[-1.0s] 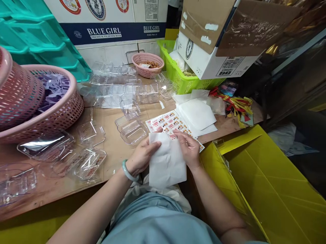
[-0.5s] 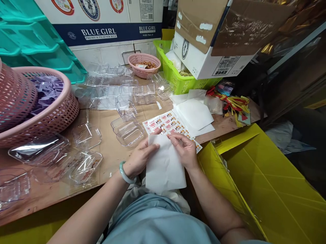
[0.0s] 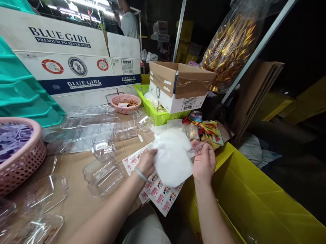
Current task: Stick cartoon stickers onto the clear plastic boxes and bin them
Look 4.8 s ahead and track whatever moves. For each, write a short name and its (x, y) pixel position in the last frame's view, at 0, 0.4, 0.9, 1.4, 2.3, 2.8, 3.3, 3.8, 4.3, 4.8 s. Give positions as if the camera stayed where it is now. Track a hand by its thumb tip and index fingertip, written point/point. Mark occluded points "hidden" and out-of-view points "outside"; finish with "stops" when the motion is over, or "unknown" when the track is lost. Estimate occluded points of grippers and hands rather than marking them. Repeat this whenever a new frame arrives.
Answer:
white backing sheet: (163, 165) (170, 142) (177, 140) stops
cartoon sticker: (196, 150) (175, 144) (120, 182) (130, 168) (112, 198) (92, 222) stops
clear plastic box: (106, 180) (106, 180) (106, 180) (105, 181) (115, 206) (106, 214) stops
right hand: (206, 146)/(202, 146) (179, 138)/(175, 139) (122, 197)/(126, 174) (132, 164)/(135, 162) (116, 191)/(120, 189) (93, 215)/(102, 212) stops

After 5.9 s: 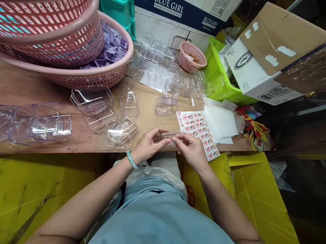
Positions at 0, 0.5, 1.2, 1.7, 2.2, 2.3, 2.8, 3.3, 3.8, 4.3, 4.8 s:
cartoon sticker: (171, 141) (171, 141) (172, 141) (175, 142) (174, 141) (174, 141) (171, 146) (160, 140) (165, 139) (167, 138) (168, 138)
clear plastic box: (169, 140) (170, 139) (171, 139) (173, 140) (172, 139) (173, 140) (170, 144) (159, 138) (165, 137) stops
left hand: (172, 140)/(169, 133) (172, 140)/(169, 132) (172, 142)/(170, 134) (172, 144)/(169, 135) (170, 143)/(168, 134) (170, 143)/(168, 134) (165, 147)/(167, 136) (155, 139)/(156, 130) (165, 146)/(164, 130) (167, 145)/(164, 131) (168, 145)/(166, 131)
right hand: (173, 138)/(173, 141) (177, 139)/(175, 134) (178, 140)/(177, 132) (187, 139)/(192, 130) (182, 136)/(179, 132) (184, 136)/(178, 132) (176, 146)/(178, 128) (167, 135)/(166, 128) (175, 133)/(171, 128) (180, 141)/(176, 129) (180, 143)/(176, 131)

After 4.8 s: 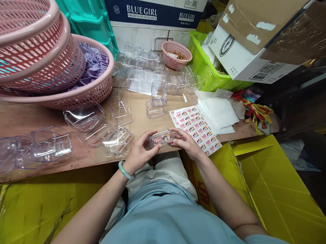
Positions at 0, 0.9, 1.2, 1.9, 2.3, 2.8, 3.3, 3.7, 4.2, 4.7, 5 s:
cartoon sticker: (161, 139) (162, 138) (165, 140) (167, 143) (168, 140) (168, 140) (167, 137) stops
clear plastic box: (161, 138) (160, 137) (164, 139) (165, 141) (167, 137) (167, 138) (166, 136) stops
left hand: (161, 145)/(158, 133) (162, 146)/(155, 135) (168, 146)/(158, 136) (168, 147)/(160, 137) (170, 144)/(163, 135) (171, 144)/(163, 135) (171, 144)/(161, 134) (168, 142)/(161, 133) (169, 142)/(161, 131) (164, 138)/(162, 131) (165, 138)/(161, 132)
right hand: (173, 141)/(169, 130) (177, 135)/(176, 129) (174, 137)/(172, 134) (174, 141)/(172, 143) (176, 134)/(179, 129) (177, 135)/(174, 137) (178, 132)/(179, 127) (168, 146)/(163, 145) (173, 130)/(172, 132) (175, 131)/(172, 133) (174, 131)/(173, 134)

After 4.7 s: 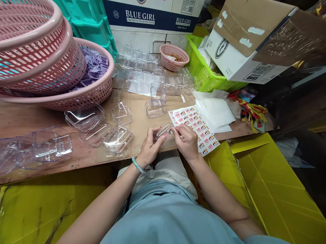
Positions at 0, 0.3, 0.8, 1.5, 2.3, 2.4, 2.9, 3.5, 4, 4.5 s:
clear plastic box: (165, 133) (165, 133) (165, 135) (115, 116) (119, 116) stops
clear plastic box: hidden hidden hidden (151, 130) (150, 126) (158, 128) (153, 128) stops
cartoon sticker sheet: (194, 131) (194, 131) (194, 131) (194, 131) (194, 131) (194, 131) (194, 131) (194, 125) (194, 124) (190, 119)
left hand: (164, 137)/(161, 130) (165, 137)/(161, 132) (163, 139)/(161, 133) (132, 111)/(127, 102) (132, 116)/(129, 104) (152, 134)/(149, 117) (159, 140)/(156, 122) (188, 141)/(186, 145) (191, 140)/(187, 146) (184, 132)/(181, 137)
right hand: (174, 129)/(171, 132) (173, 130)/(172, 133) (170, 130)/(170, 127) (150, 134)/(152, 120) (145, 132)/(143, 113) (153, 139)/(157, 119) (189, 160)/(189, 140) (191, 147)/(187, 141) (188, 145)/(185, 139) (222, 125)/(217, 125)

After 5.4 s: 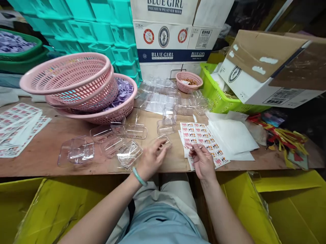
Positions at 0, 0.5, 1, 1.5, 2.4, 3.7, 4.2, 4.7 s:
clear plastic box: (166, 127) (166, 124) (180, 155) (176, 161) stops
cartoon sticker: (190, 145) (202, 119) (206, 131) (179, 159) (175, 161) (175, 160) (176, 162) hidden
left hand: (168, 146)/(170, 141) (156, 121)/(161, 114) (175, 163)/(176, 146) (172, 172)/(174, 152) (171, 172)/(174, 151) (174, 162)/(175, 152) (173, 166)/(174, 154) (151, 175)/(160, 161)
right hand: (193, 146)/(193, 146) (182, 138)/(201, 124) (187, 153)/(207, 136) (184, 158)/(184, 158) (177, 158)/(179, 160) (180, 158)/(178, 159) (182, 159)/(183, 152) (176, 166)/(175, 144)

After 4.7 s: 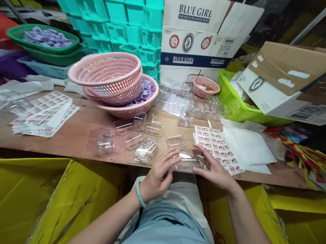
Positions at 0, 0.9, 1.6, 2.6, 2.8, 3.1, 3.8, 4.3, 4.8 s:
clear plastic box: (175, 143) hidden hidden (173, 141) (173, 141) (186, 146) (193, 147) stops
clear plastic box: (190, 160) hidden (160, 115) stops
clear plastic box: (185, 117) (166, 111) (181, 118) (181, 127) stops
left hand: (171, 170)/(182, 158) (129, 128)/(127, 116) (173, 136)/(173, 126) (174, 138)/(166, 135) (177, 145)/(167, 136) (187, 154)/(184, 146) (211, 166)/(208, 168) (213, 168)/(213, 171) (213, 166)/(211, 169)
right hand: (194, 166)/(193, 145) (158, 118)/(172, 108) (179, 124)/(186, 114) (185, 139)/(192, 124) (196, 173)/(202, 149) (216, 179)/(210, 165) (207, 170)/(205, 160) (209, 167)/(206, 161) (212, 165)/(210, 159)

